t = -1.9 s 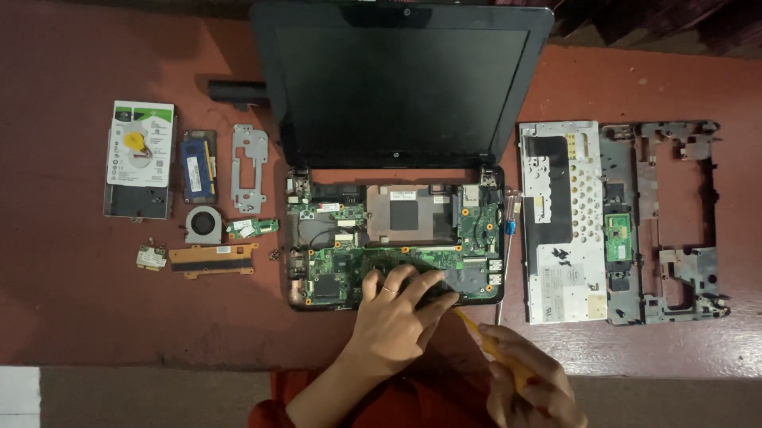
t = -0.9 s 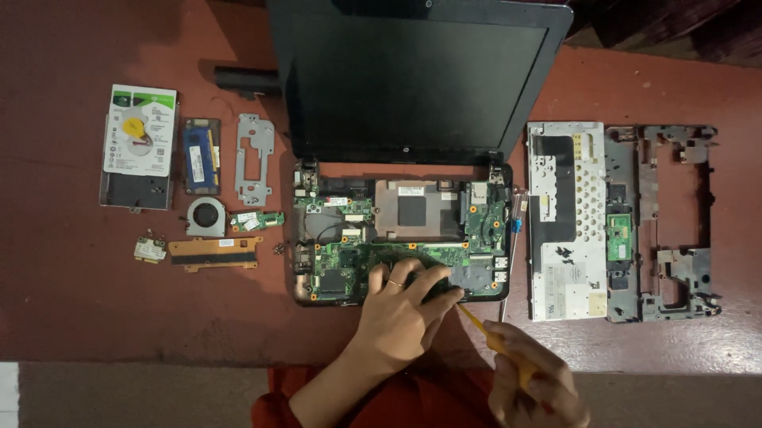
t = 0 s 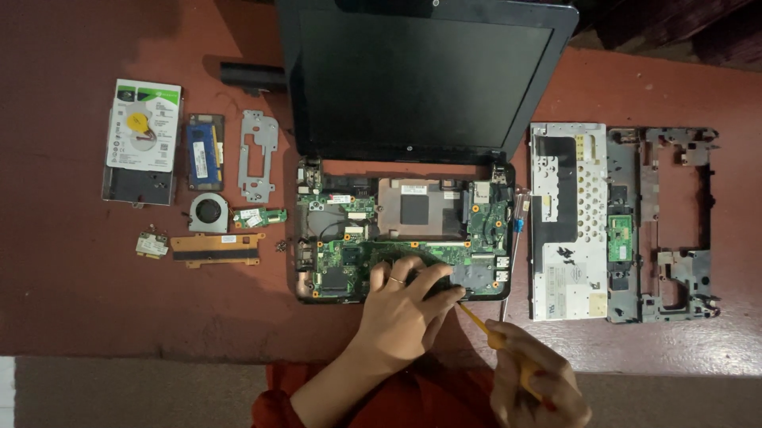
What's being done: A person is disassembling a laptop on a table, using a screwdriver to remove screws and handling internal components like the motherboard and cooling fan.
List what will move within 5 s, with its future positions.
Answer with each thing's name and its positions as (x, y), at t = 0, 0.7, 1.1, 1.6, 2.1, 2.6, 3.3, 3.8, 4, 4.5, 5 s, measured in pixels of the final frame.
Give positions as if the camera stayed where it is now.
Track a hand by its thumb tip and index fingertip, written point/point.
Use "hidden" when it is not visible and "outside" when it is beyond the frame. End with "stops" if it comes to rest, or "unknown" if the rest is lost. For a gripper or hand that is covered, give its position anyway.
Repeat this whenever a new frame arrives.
yellow screwdriver with red cap: (500, 342) (497, 340) (497, 328) (489, 323) (505, 338) (509, 339) (513, 323) (508, 321) (512, 322) (513, 316) (512, 325)
left hand: (439, 310)/(461, 291) (439, 308)/(461, 290) (451, 309)/(462, 293) (493, 315)/(505, 321) (489, 336)/(515, 317) (491, 345)/(505, 321) (489, 325)/(516, 305) (499, 332)/(512, 309) (494, 321)/(513, 303) (487, 315)/(510, 297) (456, 318)/(458, 290)
right hand: (502, 356)/(539, 375) (490, 350)/(516, 364) (507, 393)/(495, 373) (501, 376)/(469, 317) (519, 374)/(480, 322) (506, 380)/(502, 312) (519, 348)/(515, 299) (513, 351)/(506, 294) (508, 353)/(507, 283) (508, 343)/(505, 294) (511, 349)/(508, 337)

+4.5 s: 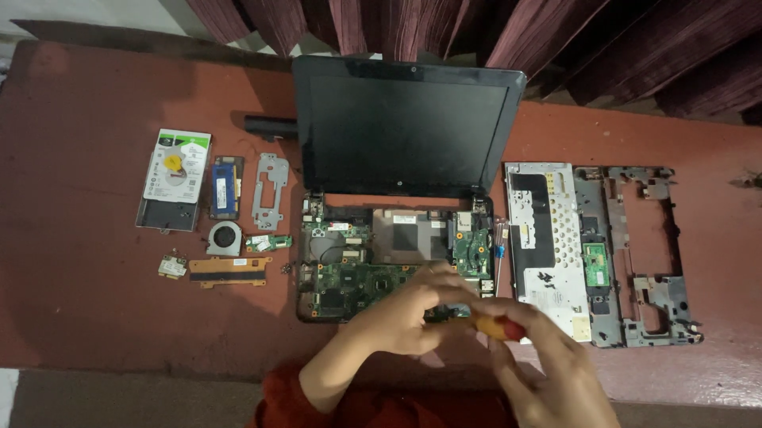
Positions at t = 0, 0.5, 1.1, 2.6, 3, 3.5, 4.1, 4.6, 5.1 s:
yellow screwdriver with red cap: (488, 325) (490, 336) (500, 336) (504, 309) (471, 272) (495, 269) (592, 324) (585, 315) (485, 295)
left hand: (468, 329)/(488, 311) (445, 338)/(446, 311) (448, 328)/(442, 320) (376, 306)/(373, 306) (276, 281)/(274, 285) (276, 283)/(277, 288) (455, 318)/(456, 307) (444, 313)/(447, 313) (263, 327)/(282, 311)
right hand: (485, 350)/(480, 305) (491, 359)/(486, 345) (508, 352)/(508, 347) (516, 317)/(523, 318) (492, 268)/(493, 261) (504, 268)/(527, 267) (607, 309)/(648, 267) (597, 301)/(617, 265) (486, 275)/(503, 241)

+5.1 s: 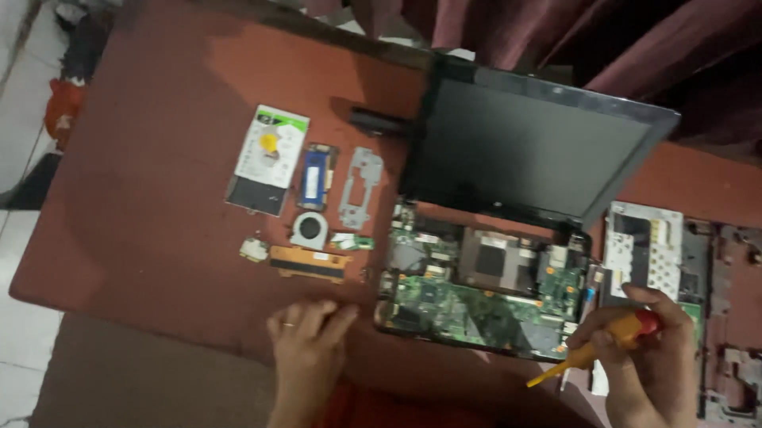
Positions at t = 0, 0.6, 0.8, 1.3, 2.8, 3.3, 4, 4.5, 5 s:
yellow screwdriver with red cap: (598, 347) (555, 330) (558, 330) (494, 345) (443, 388) (429, 389) (447, 400) (450, 388) (445, 388)
left hand: (332, 321)/(353, 309) (347, 324)/(354, 293) (352, 320)/(359, 288) (403, 353)/(409, 322) (409, 334)/(419, 329) (408, 335)/(418, 330) (424, 368)/(436, 366) (436, 373)/(449, 364) (445, 371)/(443, 357)
right hand: (604, 327)/(627, 293) (565, 313)/(594, 276) (566, 314)/(597, 276) (480, 349)/(502, 345) (439, 402)/(425, 369) outside/(401, 407) (450, 418)/(424, 404) (453, 408)/(427, 374) (445, 426)/(424, 380)

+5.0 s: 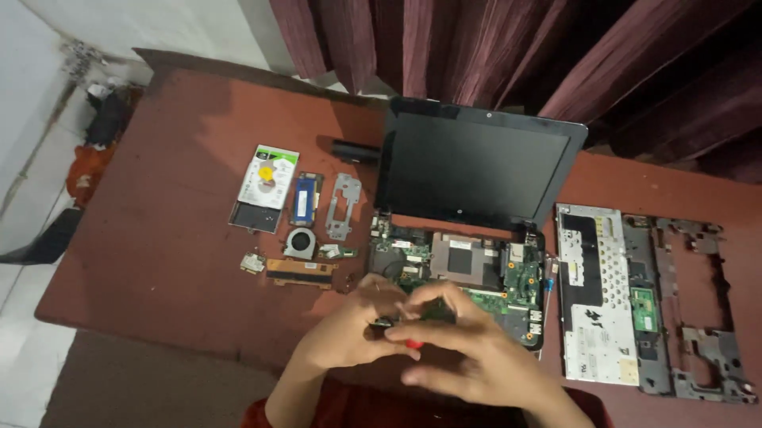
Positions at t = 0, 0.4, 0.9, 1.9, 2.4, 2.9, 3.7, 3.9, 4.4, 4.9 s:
yellow screwdriver with red cap: (407, 339) (417, 344) (416, 336) (434, 335) (445, 335) (437, 323) (435, 296) (437, 292) (578, 308) (558, 347)
left hand: (417, 346)/(415, 336) (420, 352)/(418, 334) (415, 338)/(417, 318) (398, 339)/(400, 314) (399, 335)/(399, 324) (375, 313)/(372, 312) (341, 281)/(341, 279) (341, 280)/(340, 277) (343, 295)/(348, 291) (408, 327)/(405, 314)
right hand: (409, 371)/(389, 333) (410, 367)/(393, 326) (413, 360)/(393, 321) (430, 349)/(441, 333) (444, 346)/(462, 340) (441, 329)/(465, 328) (440, 304)/(458, 293) (442, 297)/(466, 292) (583, 294)/(617, 267) (555, 326)/(562, 294)

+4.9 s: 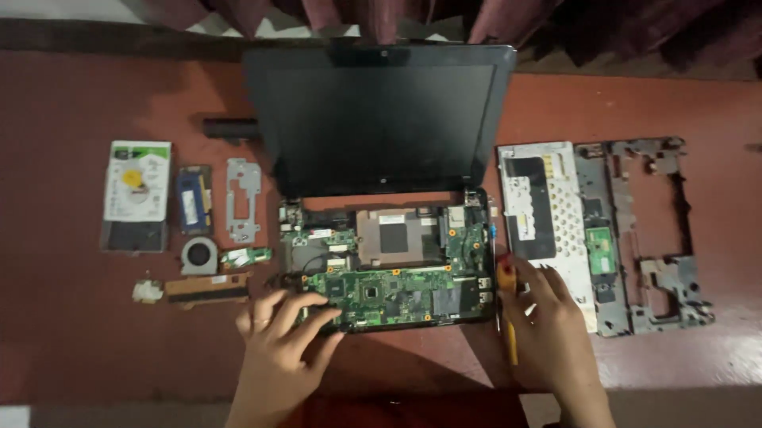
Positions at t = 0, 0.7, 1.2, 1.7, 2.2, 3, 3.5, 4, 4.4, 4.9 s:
left hand: (340, 334)/(337, 316) (347, 322)/(340, 331) (262, 323)/(263, 329) (257, 343)/(252, 324) (259, 332)/(259, 334) (260, 332)/(263, 329) (265, 343)/(277, 321) (261, 327)/(267, 325) (260, 352)/(260, 340) (252, 350)/(264, 340)
right hand: (506, 293)/(512, 256) (480, 295)/(479, 268) (432, 286)/(426, 263) (426, 291)/(421, 265) (437, 303)/(431, 274) (431, 319)/(422, 290) (413, 334)/(403, 305) (403, 338)/(395, 333) (405, 337)/(397, 331) (405, 331)/(399, 326)

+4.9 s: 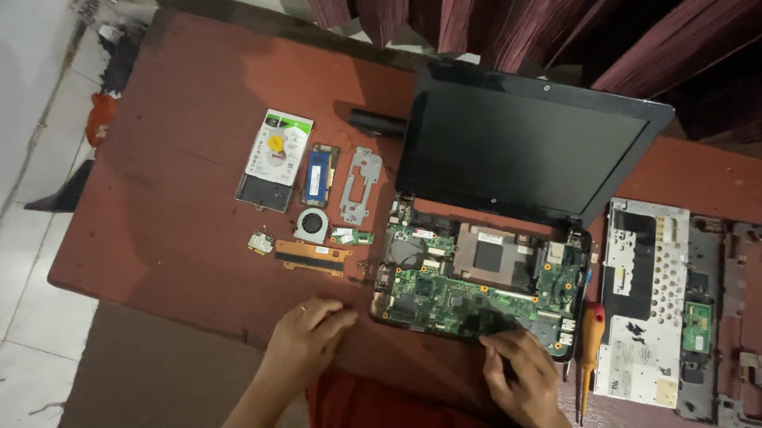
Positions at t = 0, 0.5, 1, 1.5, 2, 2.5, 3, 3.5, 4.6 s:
small silver cooling fan: (312, 224) (312, 224) (312, 224) (312, 224) (317, 219) (316, 222) (397, 250) (413, 255) (408, 251)
left hand: (338, 321)/(351, 315) (335, 307)/(361, 300) (348, 290)/(355, 280) (326, 237)/(311, 205) (332, 234)/(307, 204) (331, 243)/(303, 205) (400, 275)/(392, 230) (412, 279)/(414, 229) (404, 267)/(401, 238)
right hand: (490, 347)/(486, 339) (491, 345)/(487, 336) (490, 341)/(484, 334) (467, 297)/(457, 291) (432, 264)/(428, 237) (423, 259)/(417, 245) (451, 265)/(443, 260) (453, 277)/(446, 273) (452, 279)/(445, 274)

